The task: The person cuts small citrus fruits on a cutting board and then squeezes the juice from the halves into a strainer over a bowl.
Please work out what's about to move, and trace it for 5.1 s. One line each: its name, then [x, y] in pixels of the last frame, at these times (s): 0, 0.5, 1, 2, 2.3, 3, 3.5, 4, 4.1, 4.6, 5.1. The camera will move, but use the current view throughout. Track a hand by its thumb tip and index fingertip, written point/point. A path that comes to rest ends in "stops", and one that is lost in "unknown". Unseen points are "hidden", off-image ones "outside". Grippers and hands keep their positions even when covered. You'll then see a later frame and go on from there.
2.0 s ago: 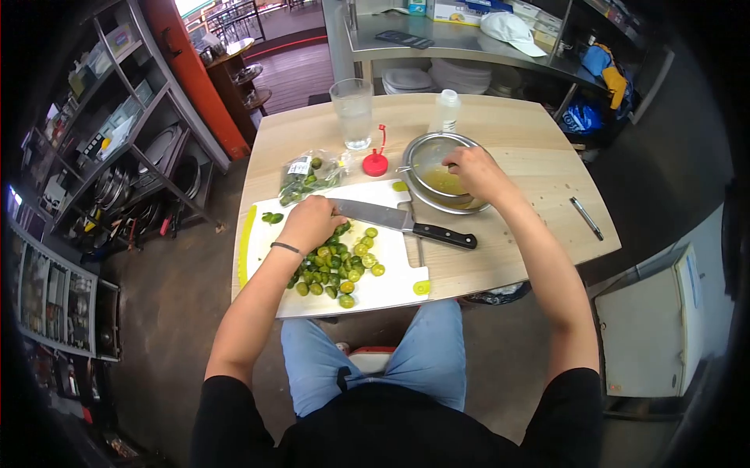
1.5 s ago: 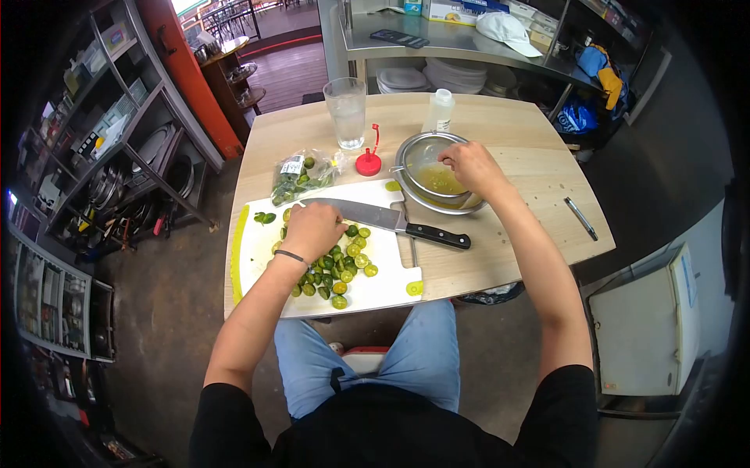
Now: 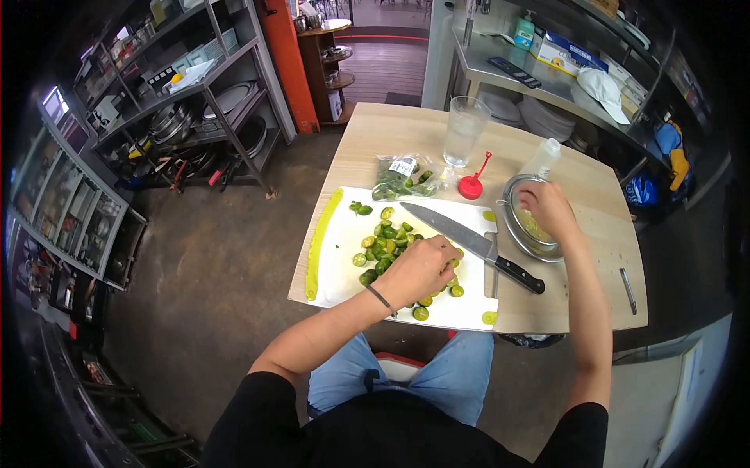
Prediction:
small green citrus half: [524, 199] [389, 214] [389, 214] hidden hidden hidden hidden hidden hidden hidden hidden
small green citrus half: hidden hidden [463, 225] [449, 233] [467, 229] [533, 207] [537, 203] [539, 200] [539, 199] [548, 188] [547, 193]
small green citrus half: hidden hidden hidden [453, 255] [480, 235] [541, 209] [549, 206] [545, 202] [547, 203] [557, 192] [554, 196]
left hand: [450, 266]/[456, 256] [437, 271]/[444, 256] [471, 235]/[474, 219] [455, 242]/[456, 225] [476, 237]/[476, 220] [536, 210]/[537, 203] [544, 205]/[546, 199] [543, 199]/[543, 198] [543, 199]/[543, 198] [553, 188]/[556, 186] [550, 191]/[554, 191]
right hand: [524, 195]/[521, 192] [395, 192]/[393, 185] [465, 256]/[460, 248] [458, 259]/[461, 246] [481, 242]/[485, 223] [549, 211]/[551, 207] [556, 209]/[556, 201] [555, 206]/[553, 204] [557, 206]/[553, 204] [567, 197]/[562, 192] [561, 201]/[558, 198]

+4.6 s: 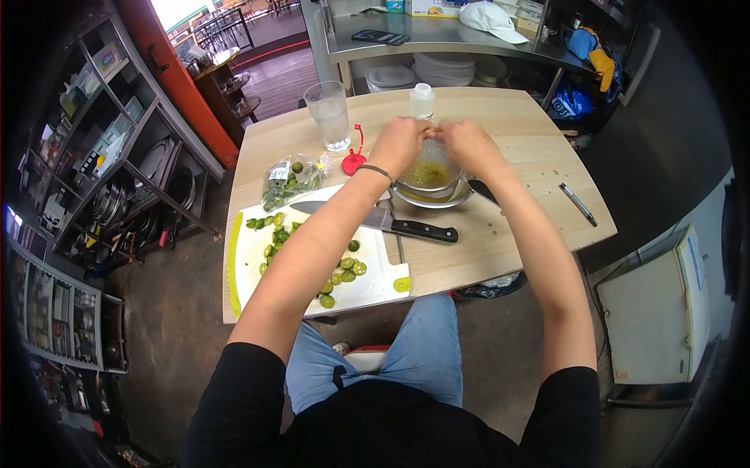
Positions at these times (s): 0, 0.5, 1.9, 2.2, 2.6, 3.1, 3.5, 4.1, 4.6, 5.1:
small green citrus half: [427, 133] [428, 138] [251, 225] [260, 224] [260, 224] [260, 224] [260, 224] hidden hidden hidden
small green citrus half: [436, 133] [436, 139] [271, 222] [279, 218] stops
small green citrus half: hidden hidden hidden hidden hidden hidden [346, 229] [388, 188] [438, 140] [438, 137]
small green citrus half: hidden hidden hidden hidden hidden hidden hidden [377, 185] [431, 142] [429, 139]
left hand: [425, 131]/[430, 128] [423, 136]/[429, 134] [249, 230]/[243, 227] [271, 245]/[267, 236] [294, 257]/[284, 231] [339, 286]/[340, 268] [325, 236]/[324, 228] [365, 181]/[370, 168] [437, 142]/[439, 127] [431, 128]/[430, 123]
right hand: [445, 134]/[440, 131] [442, 141]/[439, 139] [278, 227]/[278, 219] [290, 248]/[285, 240] [365, 244]/[359, 224] [354, 260]/[348, 244] [341, 235]/[342, 228] [388, 187]/[378, 189] [439, 129]/[436, 132] [432, 142]/[435, 127]

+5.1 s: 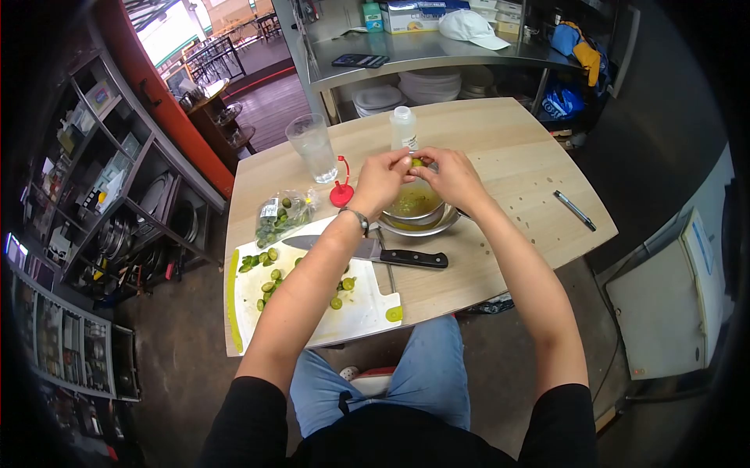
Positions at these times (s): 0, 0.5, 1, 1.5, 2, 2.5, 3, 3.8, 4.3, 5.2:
small green citrus half: [418, 163] [421, 180] [418, 179] [422, 177] [419, 174] [417, 178] [417, 172] [417, 164] [419, 177] [280, 245]
small green citrus half: [410, 165] [403, 177] [407, 175] [412, 180] [409, 174] [409, 179] [407, 174] [408, 164] [408, 177] [258, 261]
left hand: [411, 154]/[410, 148] [406, 179]/[406, 170] [409, 174]/[408, 172] [414, 176]/[413, 174] [413, 172]/[414, 169] [409, 172]/[411, 171] [407, 167]/[412, 164] [408, 159]/[411, 157] [412, 170]/[414, 163] [255, 269]/[254, 262]
right hand: [413, 168]/[414, 152] [420, 186]/[426, 178] [421, 181]/[422, 178] [421, 181]/[421, 171] [418, 180]/[424, 173] [425, 179]/[421, 177] [420, 178]/[426, 174] [427, 171]/[418, 162] [422, 182]/[428, 178] [278, 235]/[273, 223]

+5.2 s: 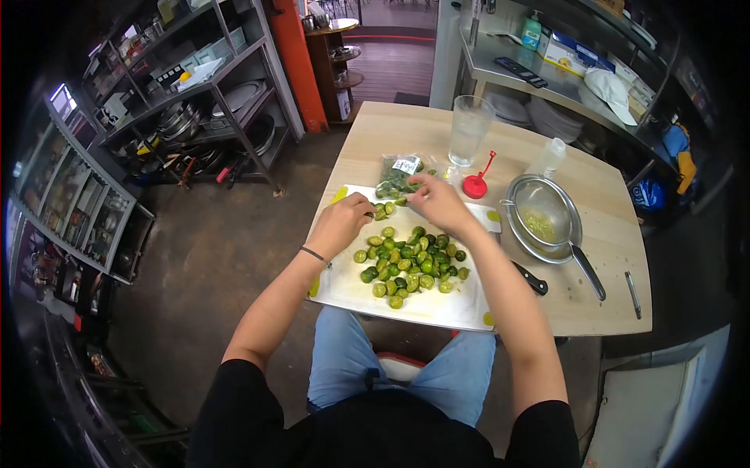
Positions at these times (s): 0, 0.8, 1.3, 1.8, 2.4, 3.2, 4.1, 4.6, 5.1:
small green citrus half: hidden [540, 220] [572, 197] [543, 209] [554, 196] [567, 191] [381, 221] [381, 222] hidden
left hand: [370, 217]/[372, 209] [539, 229]/[548, 212] [570, 204]/[577, 186] [460, 225]/[465, 206] [398, 299]/[402, 287] [394, 282]/[396, 272] [371, 240]/[366, 232] [383, 241]/[372, 233] [386, 220]/[383, 208]
right hand: [413, 196]/[410, 180] [545, 217]/[534, 205] [577, 192]/[566, 185] [543, 210]/[545, 208] [554, 196]/[554, 194] [567, 183]/[563, 182] [385, 226]/[398, 221] [464, 252]/[469, 241] [475, 281]/[477, 270]

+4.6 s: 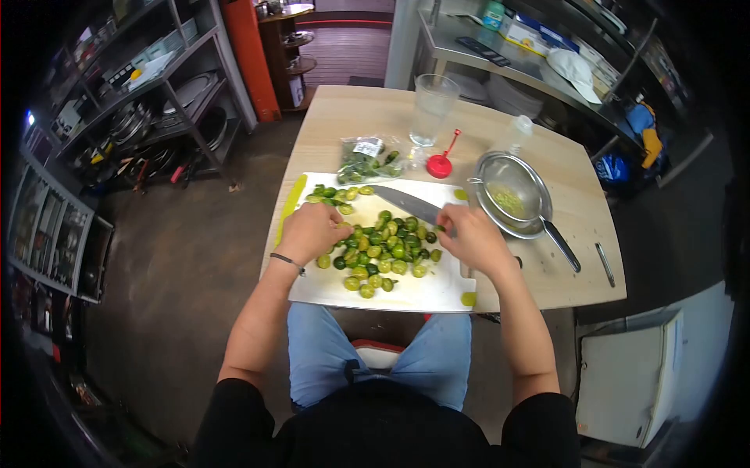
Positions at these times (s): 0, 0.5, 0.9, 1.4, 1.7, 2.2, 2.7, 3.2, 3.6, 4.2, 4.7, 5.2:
small green citrus half: hidden [348, 207] [500, 167] [515, 177] [519, 174] [514, 183] [521, 173] [536, 162] [517, 173] [327, 187] hidden hidden
small green citrus half: hidden [442, 258] [525, 173] [511, 177] [516, 174] [518, 183] [525, 174] [537, 163] [531, 173] [368, 188] stops
left hand: [349, 229]/[337, 221] [352, 207]/[347, 194] [502, 162]/[497, 154] [522, 178]/[519, 169] [526, 179]/[524, 170] [518, 184]/[512, 181] [519, 173]/[518, 173] [536, 163]/[534, 160] [521, 181]/[517, 172] [336, 189]/[331, 176] [322, 211]/[317, 197] [419, 222]/[416, 212]
right hand: [436, 234]/[440, 222] [448, 262]/[450, 251] [534, 177]/[530, 166] [525, 185]/[521, 182] [529, 181]/[525, 177] [532, 184]/[527, 179] [539, 183]/[535, 178] [547, 173]/[543, 164] [537, 180]/[535, 174] [373, 185]/[373, 177] [389, 173]/[385, 173] [432, 241]/[433, 230]

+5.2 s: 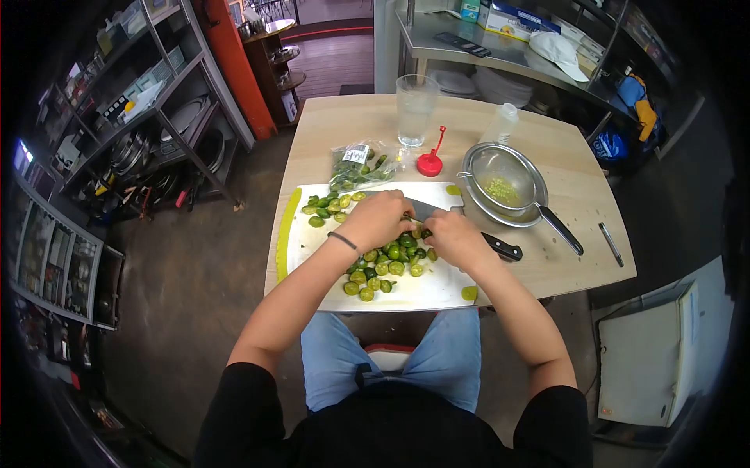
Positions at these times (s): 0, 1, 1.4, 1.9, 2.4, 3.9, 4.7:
small green citrus half: [425, 233] [515, 168] [528, 154] [465, 171] [356, 188] hidden hidden
left hand: [411, 222]/[408, 213] [430, 237]/[428, 225] [434, 263]/[435, 247] [432, 261]/[437, 252] [390, 255]/[391, 239] [385, 220]/[383, 214] [389, 268]/[389, 263]
right hand: [428, 239]/[428, 228] [522, 167]/[514, 162] [531, 153]/[525, 147] [465, 171]/[465, 160] [363, 186]/[356, 176] [514, 166]/[509, 161] [525, 171]/[515, 164]

